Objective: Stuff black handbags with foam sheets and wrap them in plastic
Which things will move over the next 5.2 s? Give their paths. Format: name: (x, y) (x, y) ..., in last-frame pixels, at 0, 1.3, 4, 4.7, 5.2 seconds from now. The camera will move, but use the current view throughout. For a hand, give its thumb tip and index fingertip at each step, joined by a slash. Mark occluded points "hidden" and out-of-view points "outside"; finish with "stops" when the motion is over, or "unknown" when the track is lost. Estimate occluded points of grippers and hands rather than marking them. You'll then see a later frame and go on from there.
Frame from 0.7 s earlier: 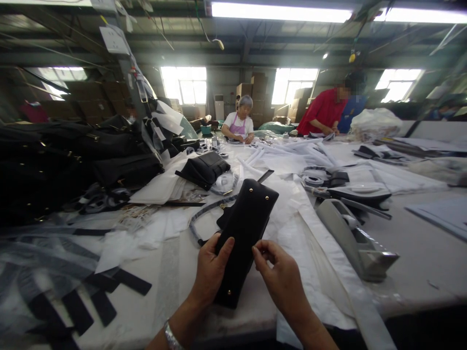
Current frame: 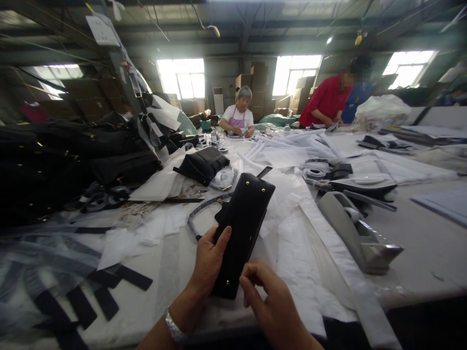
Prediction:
black handbag: (242, 233) (226, 251) (226, 246) stops
large white foam sheet: hidden hidden (250, 140) (220, 251) (221, 254)
left hand: (230, 228)/(229, 237) (217, 286)/(227, 259) (220, 279)/(233, 271) (219, 291)/(219, 273) unknown
right hand: (242, 277)/(243, 285) (266, 272)/(237, 248) (261, 134)/(261, 132) (244, 278)/(226, 264) (239, 274)/(228, 262)

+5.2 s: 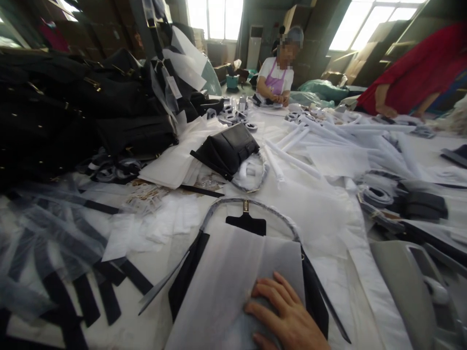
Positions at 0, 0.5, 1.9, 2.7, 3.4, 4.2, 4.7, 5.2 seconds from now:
large white foam sheet: (237, 290) (243, 278) (246, 283) stops
right hand: (257, 331)/(245, 308) (266, 338)/(249, 310) (254, 312)/(255, 269) (269, 304)/(261, 285) (265, 299)/(254, 277) (265, 299)/(249, 289) stops

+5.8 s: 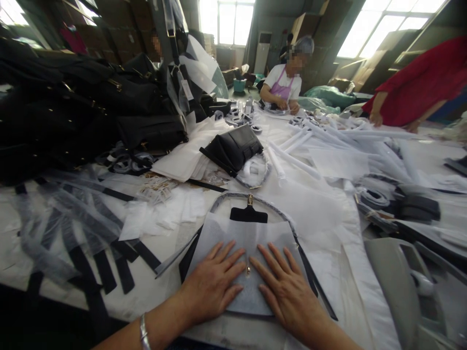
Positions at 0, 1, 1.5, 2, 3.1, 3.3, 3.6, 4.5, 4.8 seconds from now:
black handbag: (249, 259) (249, 233) (248, 233) (247, 238) (249, 242) (248, 252) (249, 265) (247, 268) (246, 268)
large white foam sheet: (248, 262) (246, 259) (247, 261) (246, 264) (251, 268) (251, 273) (254, 280) (256, 274) (256, 275)
left hand: (240, 288)/(249, 266) (233, 247)/(231, 230) (235, 249)/(229, 237) (234, 242)/(231, 235) (248, 255)/(246, 245) (250, 280)/(248, 245) (249, 280)/(250, 246) (242, 303)/(249, 252) (242, 302)/(248, 252)
right hand: (264, 284)/(251, 260) (269, 255)/(266, 241) unknown

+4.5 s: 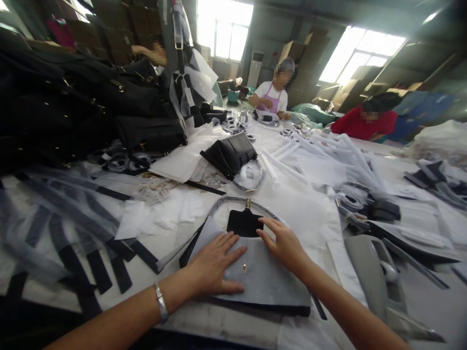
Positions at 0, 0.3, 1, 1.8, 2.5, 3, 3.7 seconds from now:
large white foam sheet: (252, 270) (252, 271) (246, 275) (238, 272) stops
left hand: (241, 295)/(246, 248) (240, 295)/(246, 249) (241, 295)/(242, 265) (237, 298)/(249, 296) (237, 292)/(249, 290) (236, 290)/(244, 289) (239, 291)/(245, 289)
right hand: (257, 232)/(255, 219) (250, 226)/(246, 216) (244, 280)/(242, 257) (246, 277)/(239, 256) (245, 279)/(239, 257) (246, 265)/(240, 271) (256, 285)/(250, 258)

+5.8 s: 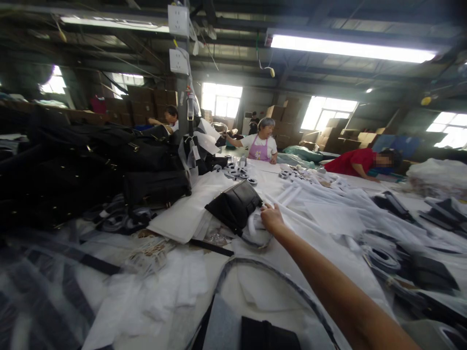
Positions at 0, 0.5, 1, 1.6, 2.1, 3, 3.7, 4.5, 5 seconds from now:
black handbag: (259, 335) (259, 335) (262, 348) outside stops
small folded foam pad: hidden (275, 191) outside outside outside outside outside hidden hidden
long white foam strip: hidden hidden hidden hidden hidden hidden hidden (320, 231) (299, 213)
right hand: (255, 217)/(256, 210) (294, 181)/(288, 183) (334, 336)/(313, 312) outside outside outside outside (321, 240)/(319, 236) (303, 222)/(307, 217)

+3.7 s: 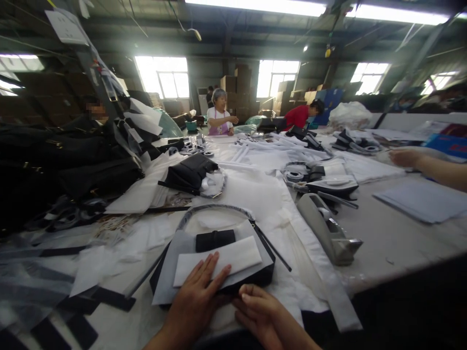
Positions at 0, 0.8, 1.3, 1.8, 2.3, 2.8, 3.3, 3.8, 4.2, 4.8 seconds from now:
black handbag: (215, 257) (215, 257) (215, 257) (218, 257) (218, 259) (219, 255) (217, 254) (216, 257) (213, 254) (215, 244)
large white foam sheet: (208, 264) (208, 264) (208, 264) (208, 264) (205, 266) (208, 263) (210, 262) (208, 264) (206, 261) (202, 246)
small folded foam pad: (217, 261) hidden hidden (217, 261) (218, 262) (218, 260) (217, 262) (217, 263) (216, 261) (203, 247)
long white foam strip: hidden (244, 167) (240, 164) (232, 174) (220, 316) (219, 298) (225, 289) (233, 288) (231, 285) (225, 257)
right hand: (244, 300)/(244, 297) (244, 173)/(245, 171) (243, 169)/(246, 166) (268, 195)/(263, 190) (282, 305)/(268, 295) (260, 302)/(244, 295) (248, 279)/(232, 269) (256, 307)/(248, 296) (240, 317)/(241, 299) (232, 313)/(223, 302)

